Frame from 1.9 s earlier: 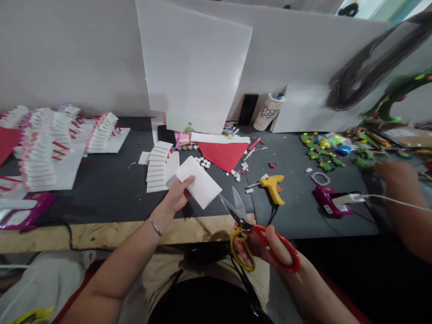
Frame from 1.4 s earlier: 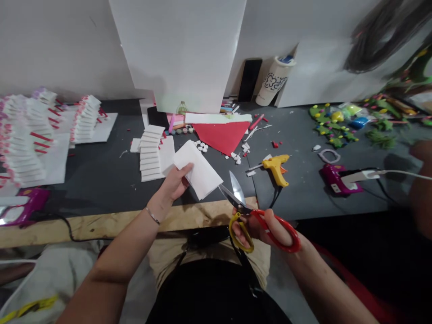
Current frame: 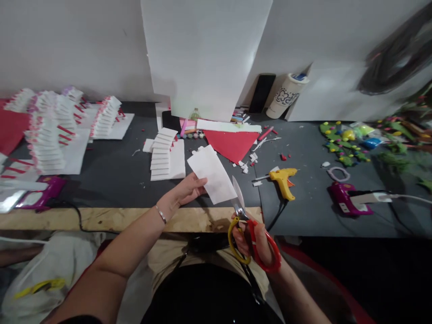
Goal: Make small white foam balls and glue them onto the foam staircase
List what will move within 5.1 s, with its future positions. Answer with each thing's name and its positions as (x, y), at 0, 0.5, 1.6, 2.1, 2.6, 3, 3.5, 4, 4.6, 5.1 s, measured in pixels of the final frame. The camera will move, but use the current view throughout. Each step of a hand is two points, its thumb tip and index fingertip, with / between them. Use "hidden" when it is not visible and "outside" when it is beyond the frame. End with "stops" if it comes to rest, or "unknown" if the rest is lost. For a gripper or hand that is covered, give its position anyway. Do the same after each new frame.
red and yellow scissors: (244, 221) (235, 221) (232, 226) (228, 229) (228, 225) (228, 222) (231, 222) (233, 219) (233, 217) (243, 181)
white paper sheet: (212, 175) (209, 178) (210, 183) (210, 189) (209, 188) (210, 186) (212, 186) (213, 190) (212, 196) (197, 165)
left hand: (210, 182)/(213, 174) (213, 190)/(214, 178) (212, 197)/(214, 186) (211, 200)/(214, 189) (211, 196)/(214, 186) (212, 196)/(215, 187) (215, 196)/(218, 187) (215, 199)/(216, 192) (213, 205)/(216, 196) (196, 166)/(201, 165)
right hand: (259, 225)/(235, 226) (253, 226)/(225, 220) (246, 225)/(226, 235) (246, 226)/(228, 234) unknown

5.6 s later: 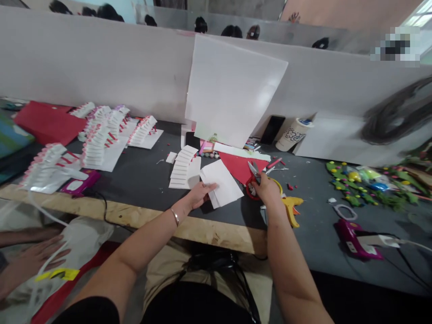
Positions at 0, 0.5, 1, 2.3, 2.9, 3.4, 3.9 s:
red and yellow scissors: (259, 182) (249, 162) (250, 169) stops
white paper sheet: (221, 183) (218, 179) (219, 182) (217, 200) (218, 206) (217, 212) (216, 212)
left hand: (219, 186)/(219, 185) (216, 183)/(218, 180) (215, 181)/(222, 183) (198, 196)/(201, 196) (198, 203)/(201, 205) (199, 207)/(201, 209) (199, 207)/(201, 208)
right hand: (253, 181)/(258, 174) (243, 167)/(249, 160) unknown

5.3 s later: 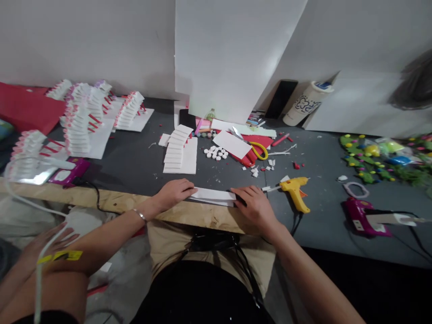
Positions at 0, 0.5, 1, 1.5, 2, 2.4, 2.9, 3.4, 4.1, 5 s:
white paper sheet: (213, 196) (214, 196) (214, 197) (216, 195) (219, 176) (219, 176) (218, 176) (220, 179) (225, 176) (222, 165)
left hand: (191, 192)/(196, 191) (191, 194)/(196, 193) (189, 195)/(196, 194) (220, 190)/(216, 186) (225, 164)/(223, 166) (221, 159)/(221, 168) (223, 162)/(222, 169) (223, 164)/(220, 169) (231, 174)/(219, 179) (228, 168)/(222, 172)
right hand: (236, 198)/(230, 192) (237, 197)/(232, 198) (237, 199)/(234, 199) (231, 189)/(231, 192) (224, 158)/(223, 163) (224, 161)/(224, 163) (233, 157)/(231, 168) (226, 160)/(228, 168) (236, 156)/(235, 158) (224, 161)/(223, 166)

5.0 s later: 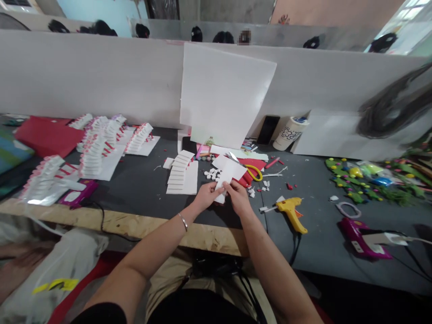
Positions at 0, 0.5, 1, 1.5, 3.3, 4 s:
white paper sheet: (223, 186) (218, 191) (217, 194) (218, 179) (200, 170) (199, 170)
left hand: (228, 189)/(223, 193) (218, 180)/(213, 183) (210, 176)/(207, 175) (208, 175)/(203, 178) (199, 167)/(198, 175) (197, 167)/(202, 170)
right hand: (224, 182)/(223, 187) (215, 193)/(217, 197) (214, 197)/(217, 201) (233, 181)/(235, 184) (247, 178)/(248, 171) unknown

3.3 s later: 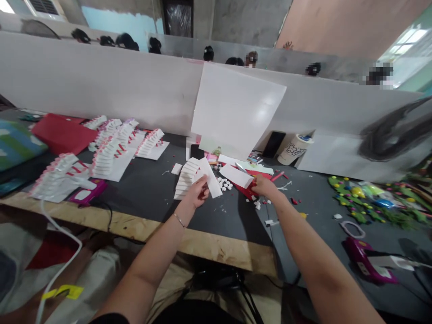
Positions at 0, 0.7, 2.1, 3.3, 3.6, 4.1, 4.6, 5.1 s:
red and yellow scissors: (251, 183) hidden (238, 233) stops
white paper sheet: (211, 177) (210, 178) (219, 181) (223, 186) (222, 186) (223, 187) (228, 190) (229, 191)
left hand: (210, 175)/(209, 182) (208, 174)/(212, 177) (218, 178)/(220, 187) (223, 182)/(226, 190) (223, 182)/(227, 191) (224, 184)/(226, 191) (230, 187)/(227, 195) (231, 188)/(227, 196)

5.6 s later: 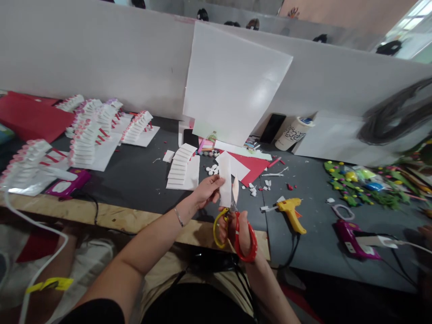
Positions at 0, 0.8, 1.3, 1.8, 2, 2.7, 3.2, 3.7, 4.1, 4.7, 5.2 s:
red and yellow scissors: (234, 214) (234, 214) (237, 212) (238, 212) (239, 211) (242, 212) (251, 212) (253, 184) (255, 168) (261, 174) (261, 174)
white paper sheet: (225, 181) (226, 182) (229, 185) (229, 185) (231, 187) (232, 190) (229, 195) (220, 179) (219, 178) (214, 175) (217, 215)
left hand: (228, 179)/(225, 185) (229, 180)/(222, 185) (233, 186)/(226, 190) (233, 187)/(227, 191) (235, 190)/(226, 193) (236, 194)/(226, 197) (234, 193)/(223, 196) (223, 178)/(217, 185) (222, 177)/(216, 181) (219, 172)/(216, 178) (209, 205)/(205, 206)
right hand: (242, 211)/(218, 211) (237, 217)/(223, 214) (242, 214)/(244, 196) (240, 213)/(244, 197) (246, 215)/(245, 196) (248, 211)/(247, 195) (261, 212)/(251, 195) unknown

